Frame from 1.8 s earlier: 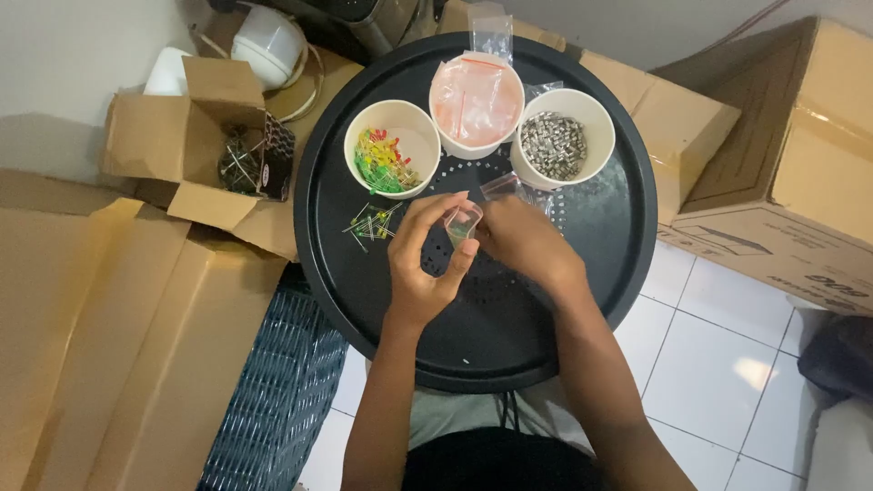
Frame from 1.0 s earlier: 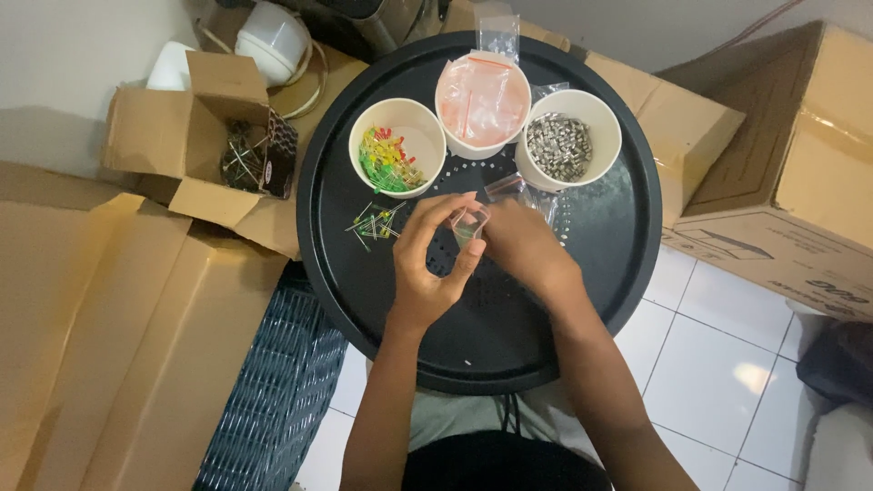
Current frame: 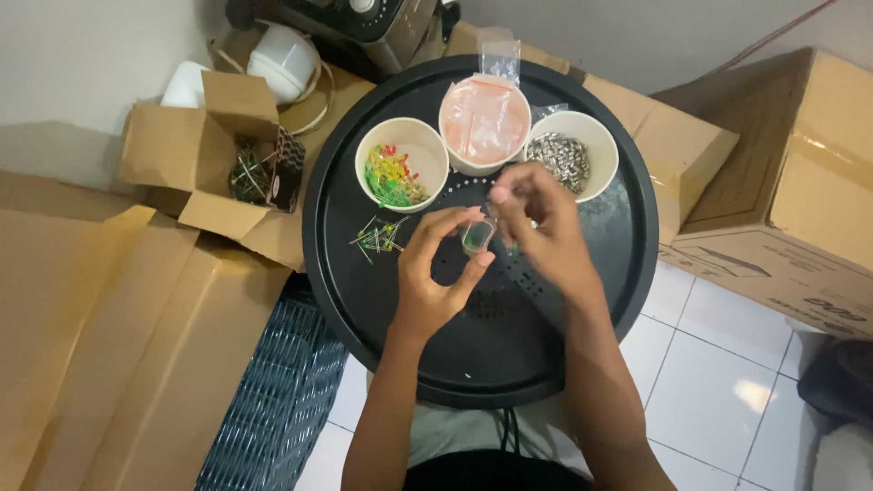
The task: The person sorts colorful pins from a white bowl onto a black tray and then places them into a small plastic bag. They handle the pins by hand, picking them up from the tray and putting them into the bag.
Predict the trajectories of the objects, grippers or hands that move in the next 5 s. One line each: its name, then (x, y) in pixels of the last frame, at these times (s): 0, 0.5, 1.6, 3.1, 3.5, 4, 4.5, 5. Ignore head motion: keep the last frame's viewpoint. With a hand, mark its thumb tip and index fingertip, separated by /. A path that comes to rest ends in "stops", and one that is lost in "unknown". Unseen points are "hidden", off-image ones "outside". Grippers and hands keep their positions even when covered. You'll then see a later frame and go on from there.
right hand: (498, 192)/(495, 187) (477, 230)/(482, 222) (462, 269)/(469, 259) (489, 231)/(486, 229) (471, 228)/(476, 223) (482, 251)/(484, 253) (509, 194)/(502, 186) (524, 225)/(499, 198)

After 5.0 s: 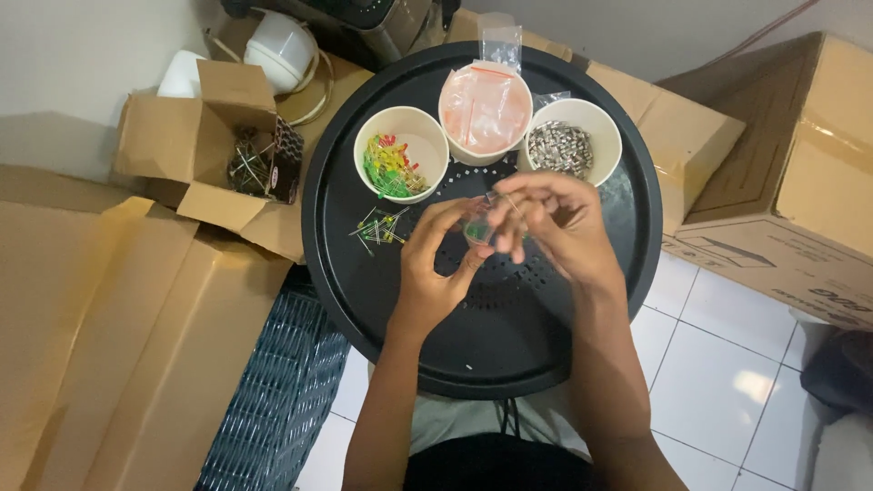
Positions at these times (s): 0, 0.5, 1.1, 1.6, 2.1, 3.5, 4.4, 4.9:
left hand: (493, 245)/(477, 201) (497, 249)/(480, 204) (487, 244)/(472, 199) (487, 246)/(468, 194) (476, 258)/(463, 190) (479, 265)/(478, 228) (456, 226)/(462, 217) (457, 227)/(456, 220)
right hand: (526, 215)/(501, 188) (496, 208)/(489, 205) (484, 228)/(493, 239) (496, 183)/(497, 176) (492, 254)/(474, 209) (482, 227)/(490, 219) (479, 231)/(485, 226) (488, 227)/(492, 222)

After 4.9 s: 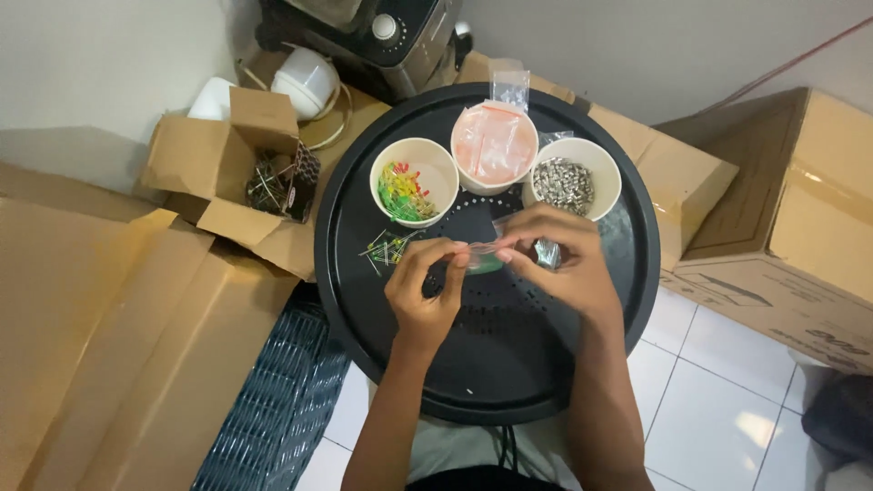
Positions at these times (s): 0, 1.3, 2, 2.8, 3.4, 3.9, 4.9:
small clear zip bag with green pins: (483, 258) (481, 261) (488, 261) (482, 252) (479, 265) (476, 261) (491, 241)
left hand: (463, 250)/(462, 243) (473, 259)/(475, 259) (469, 259)/(473, 259) (456, 235)/(456, 238) (473, 268)/(473, 247) (470, 274)/(454, 232) (488, 255)/(479, 228)
right hand: (493, 251)/(496, 246) (481, 264)/(482, 259) (497, 259)/(502, 251) (498, 223)/(486, 206) (498, 251)/(495, 226) (488, 267)/(484, 252) (505, 242)/(503, 232)

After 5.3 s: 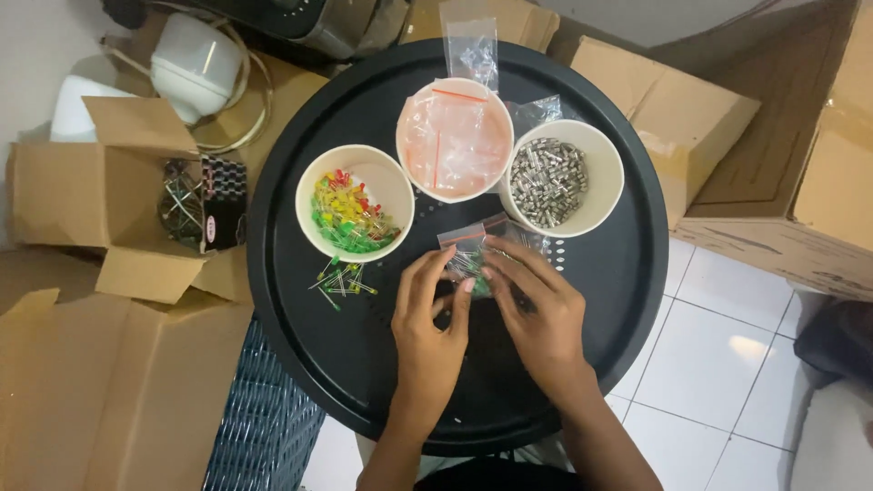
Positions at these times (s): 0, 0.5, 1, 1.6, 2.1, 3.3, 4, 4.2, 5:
white paper bowl of colorful pins: (355, 202) (355, 202) (355, 202) (355, 202) (355, 202) (355, 202) (355, 202) (355, 202) (345, 221)
small bunch of green and yellow pins: (341, 280) (341, 280) (341, 280) (341, 280) (341, 280) (335, 277) (321, 281) (327, 281) hidden
left hand: (467, 285)/(458, 252) (476, 280)/(471, 245) (485, 280)/(477, 252) (490, 279)/(488, 249) (417, 313)/(410, 289) (326, 331)/(318, 294) (331, 300)/(314, 272) (343, 293)/(319, 265) (339, 291)/(328, 271)
right hand: (487, 272)/(484, 253) (495, 262)/(491, 248) (500, 265)/(490, 242) (505, 267)/(497, 248) (444, 296)/(431, 280) (351, 306)/(340, 290) (349, 302)/(334, 298) (371, 263)/(375, 251) (377, 258)/(374, 259)

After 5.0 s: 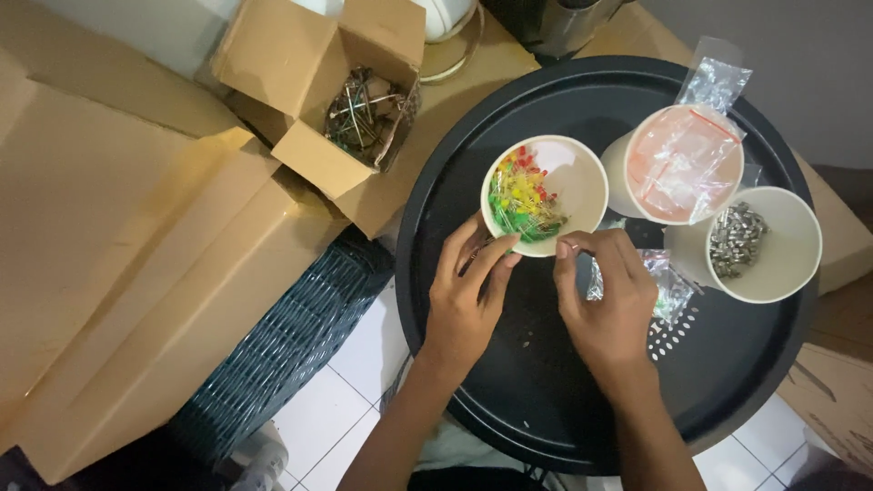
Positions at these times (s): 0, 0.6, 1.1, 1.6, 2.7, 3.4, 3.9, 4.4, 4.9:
white paper bowl of colorful pins: (544, 195) (549, 205) (548, 213) (543, 216) (555, 203) (541, 207) (548, 203) stops
left hand: (514, 257)/(518, 234) (529, 269)/(525, 253) (522, 265)/(503, 243) (465, 285)/(472, 209) (491, 271)/(495, 214) (471, 259)/(468, 201) (491, 247)/(483, 212) stops
right hand: (565, 242)/(563, 241) (583, 246)/(612, 183) (574, 265)/(611, 176) (568, 273)/(599, 189) (571, 258)/(612, 191) (567, 262)/(599, 194) (572, 261)/(611, 193) stops

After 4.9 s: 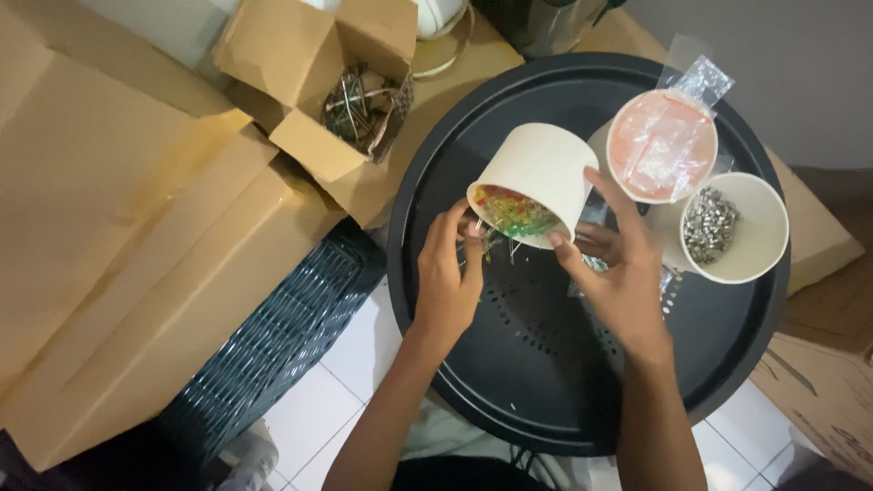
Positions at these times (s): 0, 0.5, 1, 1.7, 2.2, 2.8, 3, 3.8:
white paper bowl of colorful pins: (532, 185) (533, 186) (537, 182) (539, 180) (540, 180) (552, 174) (545, 175) (560, 170)
left hand: (473, 228)/(474, 199) (477, 227)/(478, 198) (467, 226)/(479, 207) (467, 227)/(484, 241) (491, 231)/(492, 237) (486, 230)/(492, 243) (489, 230)/(492, 235) (481, 228)/(489, 240)
right hand: (554, 240)/(591, 177) (555, 242)/(593, 179) (558, 241)/(600, 176) (561, 241)/(606, 171) (559, 238)/(604, 169) (571, 231)/(619, 166) (566, 237)/(615, 169) (586, 226)/(636, 163)

